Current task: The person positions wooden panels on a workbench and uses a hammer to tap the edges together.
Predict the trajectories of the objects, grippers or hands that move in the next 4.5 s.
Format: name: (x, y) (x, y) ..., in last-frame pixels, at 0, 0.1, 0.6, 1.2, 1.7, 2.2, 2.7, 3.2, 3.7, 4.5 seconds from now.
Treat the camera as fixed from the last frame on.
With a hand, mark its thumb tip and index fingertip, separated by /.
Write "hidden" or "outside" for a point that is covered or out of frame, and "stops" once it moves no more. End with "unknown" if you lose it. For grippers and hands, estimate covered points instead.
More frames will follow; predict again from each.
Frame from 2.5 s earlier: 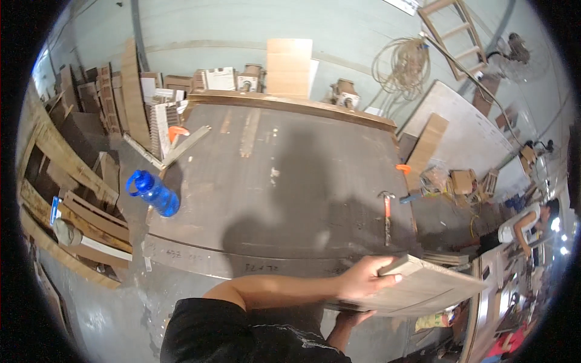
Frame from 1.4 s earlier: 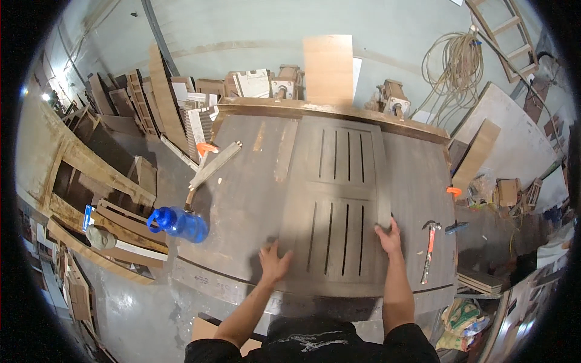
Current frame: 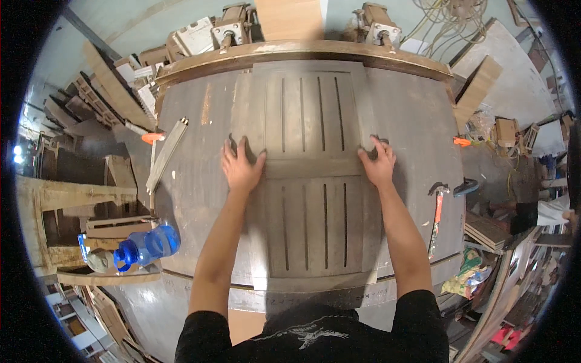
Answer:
slotted wooden door panel: (313, 167) (313, 167) (312, 167) (314, 166) (315, 166) (304, 157) (321, 186) (287, 218) (268, 229) (273, 228)
orange-handled claw hammer: (437, 218) (437, 218) (437, 218) (437, 218) (437, 218) (437, 218) (434, 214) (484, 238) hidden (550, 267)
left hand: (264, 156)/(246, 138) (266, 148)/(247, 132) (267, 147)/(249, 132) (268, 146)/(249, 132) (261, 199)/(246, 182) (235, 210)/(231, 201) (191, 213)/(185, 168) (272, 204)/(247, 175) (298, 204)/(277, 178) (298, 199)/(275, 171)
right hand: (365, 154)/(375, 140) (362, 150)/(372, 138) (363, 149)/(371, 139) (364, 149)/(372, 138) (364, 212)/(387, 194) (365, 245)/(378, 234) (428, 225)/(436, 219) (468, 258)/(470, 233) unknown

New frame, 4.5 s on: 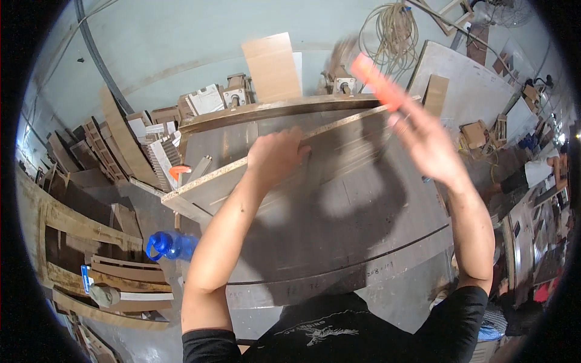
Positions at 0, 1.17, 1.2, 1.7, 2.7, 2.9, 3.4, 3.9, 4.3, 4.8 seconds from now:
slotted wooden door panel: (295, 172) (315, 158) (312, 154) (314, 164) (325, 194) (302, 198) (304, 192) (310, 176) stops
orange-handled claw hammer: (386, 91) (400, 204) (398, 209) (405, 229) stops
left hand: (307, 148)/(294, 140) (248, 152)/(227, 151) (231, 152)/(210, 153) (223, 178)/(209, 190) (301, 236)/(315, 233) (258, 248)/(258, 244) (272, 238)/(260, 232) (287, 232)/(267, 221) (286, 237)/(268, 225) (279, 237)/(262, 225)
right hand: (398, 120)/(395, 83) (400, 218)/(403, 206) (402, 225)/(405, 214) (337, 233)/(344, 225) (370, 227)/(355, 211) (337, 242)/(350, 224) (355, 241)/(370, 227) (359, 225)/(372, 212) (360, 229)/(373, 214) (363, 224)/(368, 215)

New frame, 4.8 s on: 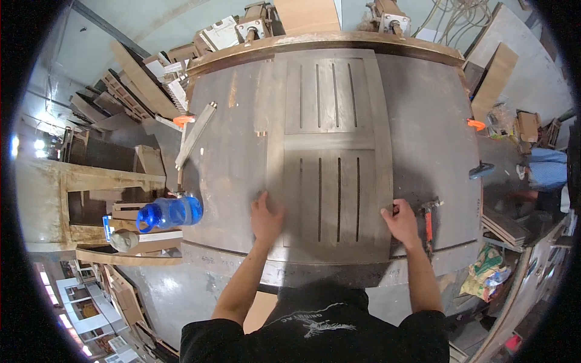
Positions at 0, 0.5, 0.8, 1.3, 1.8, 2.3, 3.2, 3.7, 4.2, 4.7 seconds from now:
slotted wooden door panel: (329, 142) (335, 145) (329, 148) (326, 148) (325, 148) (327, 146) (328, 144) (334, 137) (350, 162) (386, 302)
left hand: (282, 207)/(266, 191) (287, 127)/(266, 113) (288, 123)/(270, 111) (286, 123)/(270, 111) (286, 124)/(270, 111) (286, 124)/(269, 111) (278, 160)/(262, 145) (275, 204)/(270, 195) (262, 227)/(269, 224) (283, 275)/(296, 259)
right hand: (384, 213)/(394, 201) (377, 130)/(387, 117) (376, 125)/(383, 114) (375, 125)/(382, 114) (373, 125)/(380, 114) (374, 125)/(381, 114) (373, 174)/(393, 155) (387, 215)/(400, 206) (394, 270)/(399, 263) outside

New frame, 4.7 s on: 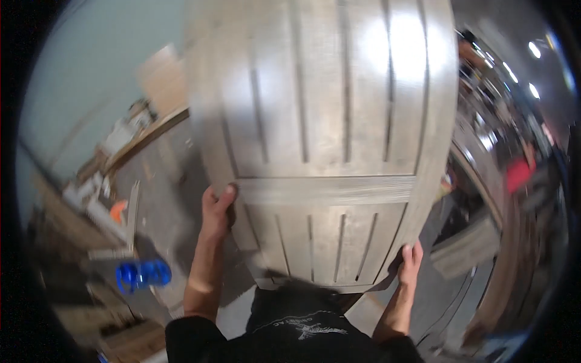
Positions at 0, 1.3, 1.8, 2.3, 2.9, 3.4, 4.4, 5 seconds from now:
slotted wooden door panel: (325, 190) (424, 277) (398, 336) (393, 341) (401, 326) stops
left hand: (230, 188)/(234, 185) (375, 241)/(377, 237) (395, 297)/(391, 292) (389, 311)/(387, 303) (360, 292)/(355, 290) (337, 261)/(333, 264) (348, 213)/(348, 199) (345, 167)/(341, 156)
right hand: (405, 244)/(407, 228) (391, 331)/(392, 334) (345, 352)/(343, 350) (349, 351)/(346, 351) (318, 329)/(313, 331) (351, 323)/(350, 322) (359, 303)/(357, 302) (367, 271)/(364, 272)

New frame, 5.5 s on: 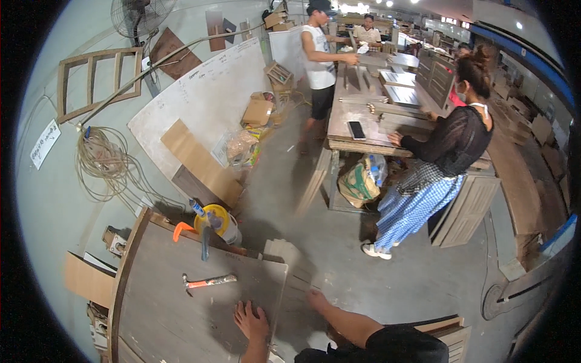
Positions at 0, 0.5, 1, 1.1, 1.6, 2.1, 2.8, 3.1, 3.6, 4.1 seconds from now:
slotted wooden door panel: (298, 299) (301, 298) (314, 321) (316, 320) (324, 340) (321, 327) (202, 337) (189, 350) (159, 333) (166, 337)
left hand: (262, 308)/(249, 301) (264, 307)/(253, 299) (311, 314)/(293, 299) (327, 315)/(310, 304) (321, 331)/(319, 326) outside outside outside outside outside
right hand: (307, 292)/(307, 292) (296, 290)/(297, 287) (313, 320)/(313, 318) (308, 327)/(305, 325) (334, 345)/(318, 350) (346, 323)/(320, 321) (264, 323)/(261, 314) (230, 334)/(229, 323) (187, 313)/(189, 303) (201, 327)/(194, 319)

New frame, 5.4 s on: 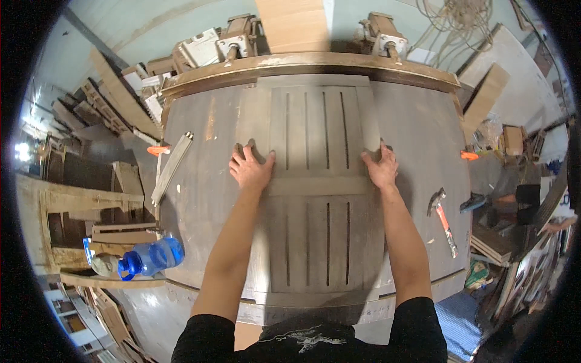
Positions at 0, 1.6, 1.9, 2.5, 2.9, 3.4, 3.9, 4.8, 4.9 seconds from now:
slotted wooden door panel: (318, 185) (316, 185) (318, 185) (317, 187) (316, 184) (321, 184) (329, 184) (319, 292) (314, 270)
left hand: (271, 159)/(250, 143) (271, 155)/(253, 142) (271, 155)/(253, 141) (272, 155)/(253, 142) (270, 154)/(252, 140) (265, 230)/(248, 212) (279, 278)/(268, 261) (265, 317)/(238, 265) (239, 289)/(210, 252)
right hand: (366, 161)/(382, 144) (367, 156)/(374, 143) (367, 156)/(375, 143) (368, 157)/(376, 144) (367, 156)/(376, 142) (365, 232)/(391, 211) (389, 262)/(401, 248) (304, 339)/(302, 315) (340, 300)/(347, 278)

